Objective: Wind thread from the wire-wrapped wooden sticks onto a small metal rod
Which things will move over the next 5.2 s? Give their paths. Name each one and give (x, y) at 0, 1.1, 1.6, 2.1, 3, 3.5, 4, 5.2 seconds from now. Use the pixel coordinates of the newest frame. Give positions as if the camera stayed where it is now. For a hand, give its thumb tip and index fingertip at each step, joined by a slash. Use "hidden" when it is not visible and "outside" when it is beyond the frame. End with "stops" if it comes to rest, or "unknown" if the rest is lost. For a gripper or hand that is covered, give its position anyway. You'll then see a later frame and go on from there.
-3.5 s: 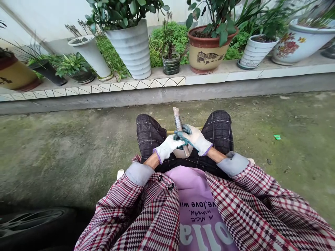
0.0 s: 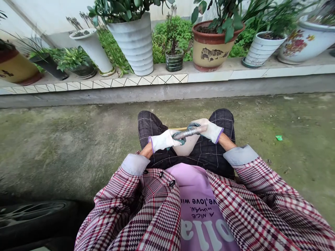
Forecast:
wire-wrapped wooden stick: (189, 132) hidden (181, 134) (187, 129) (181, 125) (178, 123) (190, 144) (192, 137)
thin yellowish rod: (179, 129) (186, 132) (179, 129) (178, 129) (178, 129) (189, 127) (179, 129) (179, 129)
right hand: (190, 129)/(189, 131) (190, 129)/(190, 132) (187, 136)/(186, 138) (190, 130)/(190, 133) (189, 132)/(188, 135) (183, 139)/(182, 141) (190, 130)/(189, 132) (191, 130)/(190, 133)

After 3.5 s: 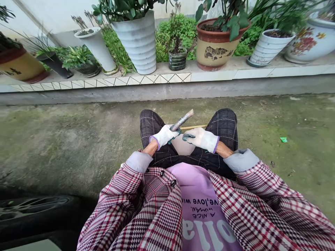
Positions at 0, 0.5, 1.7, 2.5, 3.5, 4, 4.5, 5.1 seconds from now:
wire-wrapped wooden stick: (181, 122) (192, 144) (194, 137) (180, 121) (193, 137) (178, 123) (192, 135) (183, 139)
thin yellowish rod: (192, 127) (181, 128) (181, 128) (191, 127) (182, 128) (186, 128) (181, 128) (180, 128)
left hand: (180, 133)/(179, 133) (180, 147)/(181, 146) (180, 145)/(183, 141) (178, 133)/(179, 131) (181, 141)/(182, 139) (171, 130)/(171, 129) (180, 140)/(182, 139) (174, 140)/(174, 139)
right hand: (185, 139)/(184, 140) (192, 130)/(191, 132) (193, 130)/(192, 132) (187, 135)/(187, 137) (194, 127)/(195, 129) (187, 136)/(187, 138) (193, 130)/(191, 132) (189, 134)/(190, 136)

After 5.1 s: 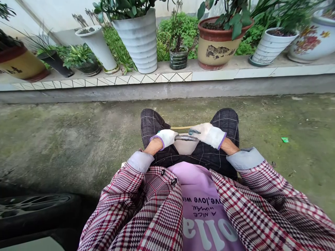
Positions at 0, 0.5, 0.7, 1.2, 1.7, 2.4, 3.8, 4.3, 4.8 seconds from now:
wire-wrapped wooden stick: (184, 138) (185, 122) (178, 115) (183, 137) (182, 118) (189, 141) (183, 119) (184, 135) (190, 127)
left hand: (175, 139)/(175, 138) (183, 135)/(184, 133) (181, 128)/(181, 126) (174, 138)/(174, 139) (183, 132)/(184, 130) (176, 142)/(177, 141) (182, 133)/(184, 131) (175, 137)/(176, 138) (182, 134)/(182, 137)
right hand: (190, 133)/(191, 136) (192, 130)/(191, 132) (190, 131)/(189, 132) (192, 132)/(193, 133) (194, 127)/(192, 130) (195, 128)/(194, 128) (192, 130)/(191, 131) (192, 136)/(193, 138) (195, 128)/(195, 130)

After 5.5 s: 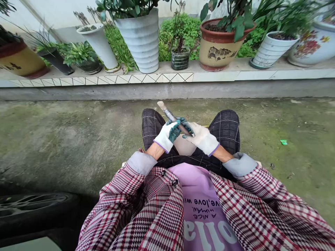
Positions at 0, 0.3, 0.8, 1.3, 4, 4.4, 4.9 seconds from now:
wire-wrapped wooden stick: (175, 120) (179, 120) (189, 115) (185, 122) (193, 131) (193, 128) (194, 131)
left hand: (180, 121)/(179, 119) (183, 122)/(182, 120) (184, 125)/(183, 123) (181, 122)/(178, 122) (183, 135)/(186, 135) (185, 135)/(188, 133) (188, 135)/(191, 130)
right hand: (185, 135)/(184, 125) (190, 132)/(187, 121) (196, 124)/(195, 118) (192, 130)/(191, 126) (197, 136)/(197, 136) (199, 132)/(199, 131) (196, 133)/(199, 137)

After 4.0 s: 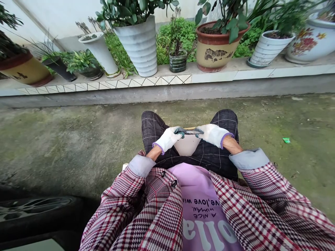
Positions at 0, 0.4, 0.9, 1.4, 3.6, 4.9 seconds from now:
left hand: (181, 136)/(184, 135) (183, 136)/(187, 133) (186, 135)/(189, 131) (187, 137)/(190, 130) (184, 140)/(185, 140) (183, 137)/(187, 135)

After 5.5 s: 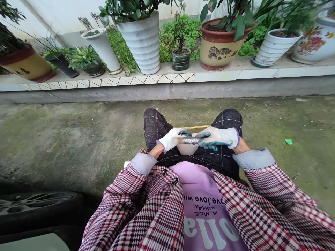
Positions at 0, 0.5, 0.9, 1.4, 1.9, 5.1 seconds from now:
wire-wrapped wooden stick: (196, 141) (195, 133) (196, 125) (195, 144) (195, 131) (199, 124)
right hand: (199, 144)/(199, 144) (198, 135)/(200, 133) (197, 129)/(198, 131) (199, 145)/(201, 145) (197, 135)/(199, 135) (199, 127)/(202, 130)

